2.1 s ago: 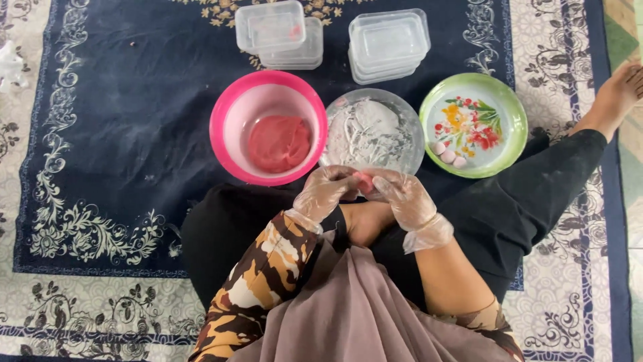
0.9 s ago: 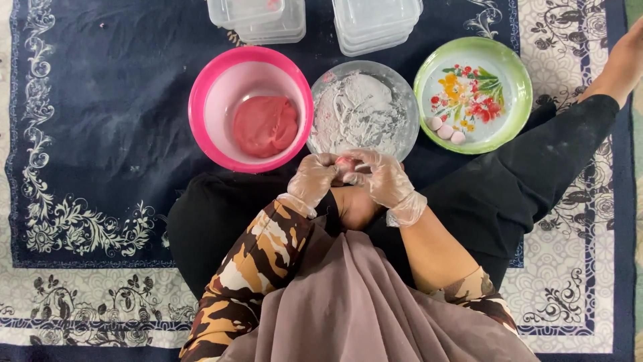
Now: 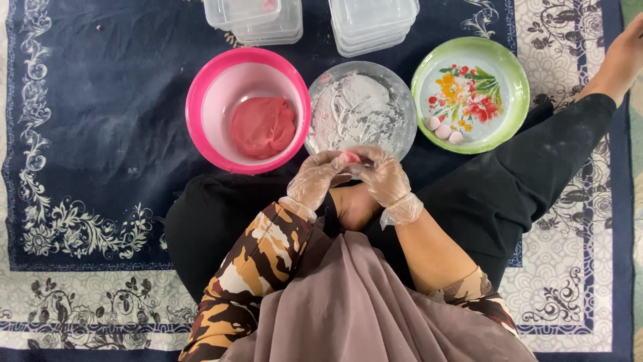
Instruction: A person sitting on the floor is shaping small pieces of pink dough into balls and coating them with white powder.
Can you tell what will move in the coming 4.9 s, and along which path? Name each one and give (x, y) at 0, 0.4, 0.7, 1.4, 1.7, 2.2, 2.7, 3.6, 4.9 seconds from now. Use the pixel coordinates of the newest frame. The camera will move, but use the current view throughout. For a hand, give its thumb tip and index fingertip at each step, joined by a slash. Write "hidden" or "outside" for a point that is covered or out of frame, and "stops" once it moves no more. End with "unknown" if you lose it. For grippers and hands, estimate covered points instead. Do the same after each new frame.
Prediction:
left hand: (347, 156)/(346, 154) (350, 158)/(344, 158) (354, 160)/(349, 158) (354, 163)/(349, 157) (345, 158)/(344, 156) (329, 149)/(343, 158) (350, 163)/(348, 155) (352, 165)/(346, 156) (328, 149)/(340, 148)
right hand: (347, 168)/(351, 150) (343, 174)/(348, 157) (345, 171)/(349, 154) (358, 153)/(358, 152) (373, 146)/(369, 146) (375, 142)/(380, 143) (360, 151)/(357, 145) (348, 163)/(351, 153) (378, 139)/(387, 143)

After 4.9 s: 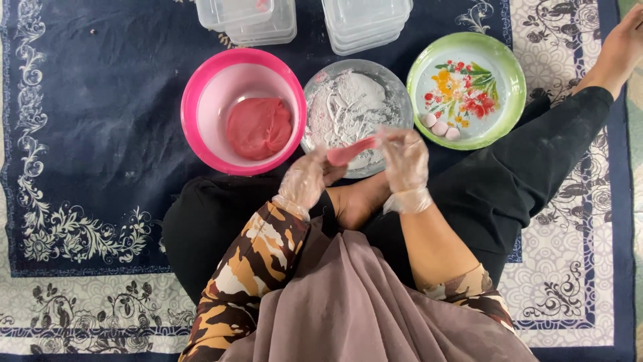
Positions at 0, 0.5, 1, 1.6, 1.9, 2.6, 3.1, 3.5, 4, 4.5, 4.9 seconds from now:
small piece of pink dough: (349, 152) (342, 152) (350, 162) (343, 156) (345, 157) (344, 156) (345, 156) (351, 149) (353, 157) (348, 154) (337, 162)
left hand: (325, 147)/(336, 145) (347, 161)/(342, 154) (349, 161)/(345, 155) (342, 156)/(339, 149) (351, 160)/(342, 149) (343, 158)/(340, 153) (335, 153)/(333, 150) (323, 148)/(323, 146) (351, 161)/(349, 153) (345, 161)/(342, 146) (335, 151)/(338, 154)
right hand: (375, 136)/(384, 139) (363, 143)/(357, 143) (352, 162)/(354, 147) (357, 155)/(348, 144) (345, 163)/(346, 150) (341, 169)/(345, 151) (356, 153)/(357, 144) (377, 141)/(373, 134) (347, 159)/(352, 151) (354, 150)/(352, 148) (345, 166)/(341, 156)

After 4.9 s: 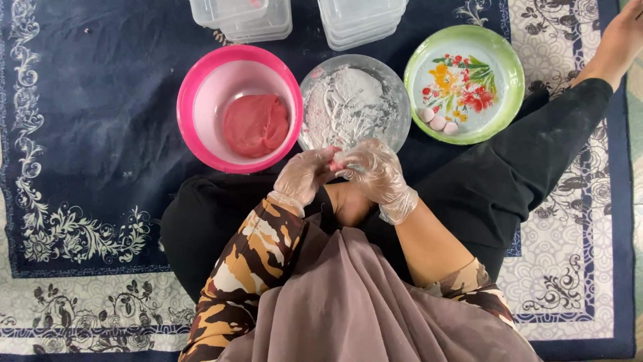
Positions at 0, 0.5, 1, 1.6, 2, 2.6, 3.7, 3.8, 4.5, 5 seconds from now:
small piece of pink dough: (335, 160) (343, 158) (339, 158) (340, 158) (344, 152) (345, 148) (343, 150) (343, 145) (337, 148) (346, 162)
left hand: (333, 150)/(335, 152) (349, 167)/(345, 152) (342, 162)/(336, 152) (341, 163)/(340, 154) (327, 152)/(325, 147) (328, 151)/(330, 150) (332, 152)/(329, 148) (326, 149)/(325, 146) (340, 154)/(335, 143) (344, 166)/(344, 154)
right hand: (342, 164)/(338, 154) (343, 167)/(344, 143) (341, 163)/(343, 150) (344, 159)/(347, 153) (362, 144)/(363, 141) (370, 132)/(379, 134) (353, 145)/(362, 138) (360, 140)/(370, 137) (343, 156)/(347, 137) (348, 168)/(352, 151)

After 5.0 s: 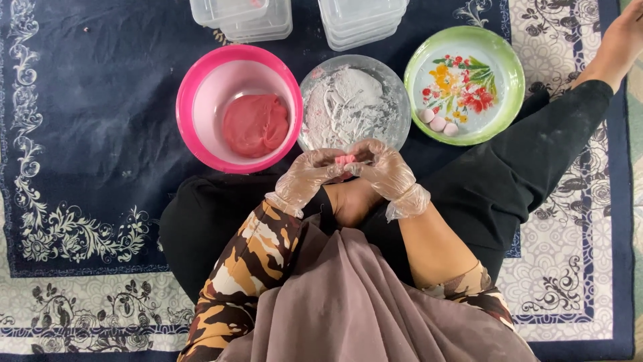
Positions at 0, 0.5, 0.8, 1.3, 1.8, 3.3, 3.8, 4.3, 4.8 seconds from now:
small piece of pink dough: (345, 162) (341, 161) (346, 158) (341, 154) (347, 146) (347, 151) (346, 147) (335, 148) (343, 156)
left hand: (343, 166)/(343, 154) (340, 165)/(341, 158) (341, 160)/(337, 152) (338, 155)/(335, 151) (323, 148)/(322, 147) (337, 158)/(335, 154) (339, 156)/(336, 154) (335, 153)/(331, 150) (344, 165)/(337, 155)
right hand: (347, 168)/(351, 151) (346, 167)/(350, 158) (343, 166)/(350, 150) (344, 156)/(346, 149) (372, 138)/(375, 139) (351, 145)/(350, 145) (360, 136)/(367, 136) (354, 153)/(350, 138) (341, 163)/(347, 149)

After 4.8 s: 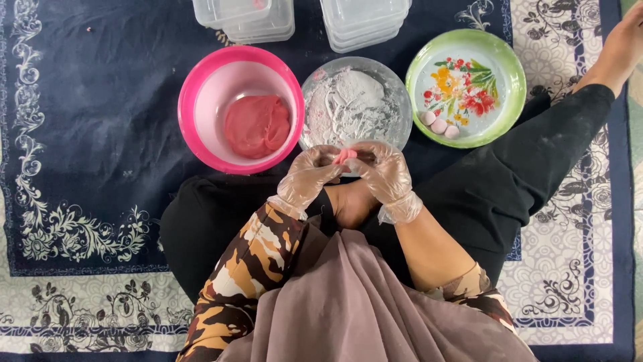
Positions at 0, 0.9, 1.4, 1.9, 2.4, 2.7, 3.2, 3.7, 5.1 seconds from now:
small piece of pink dough: (346, 156) (341, 154) (344, 154) (346, 160) (351, 164) (349, 166) (353, 167) (349, 163) hidden
left hand: (346, 166)/(340, 155) (335, 158)/(330, 154) (339, 162)/(335, 156) (345, 162)/(340, 160) (344, 167)/(343, 164) (342, 163)/(341, 160) (343, 161)/(339, 163) (342, 162)/(335, 162) (293, 146)/(324, 122)
right hand: (344, 164)/(350, 149) (341, 164)/(347, 153) (343, 164)/(352, 139) (343, 175)/(344, 147) (343, 168)/(344, 157) (340, 180)/(337, 152) (342, 169)/(342, 154) (340, 174)/(345, 151) (275, 197)/(294, 137)

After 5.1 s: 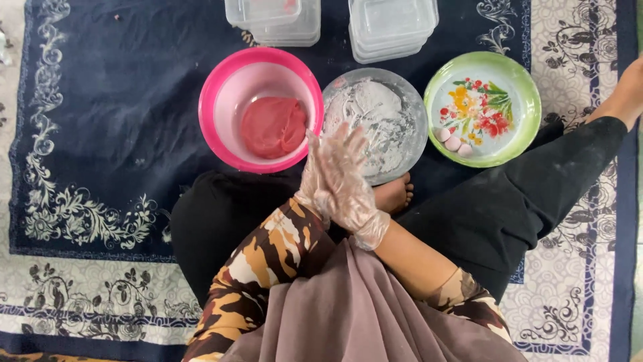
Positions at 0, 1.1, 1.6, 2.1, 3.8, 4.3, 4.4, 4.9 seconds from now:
left hand: (313, 142)/(345, 122) (340, 155)/(363, 143) (304, 171)/(328, 132) (293, 129)/(341, 115) (319, 138)/(347, 130) (287, 124)/(325, 110) (281, 126)/(323, 108) (275, 127)/(323, 108)
right hand: (296, 188)/(322, 131) (329, 175)/(338, 133) (312, 225)/(310, 173) (303, 224)/(313, 153) (309, 226)/(305, 169) (307, 208)/(320, 152) (299, 221)/(305, 165) (322, 202)/(335, 149)

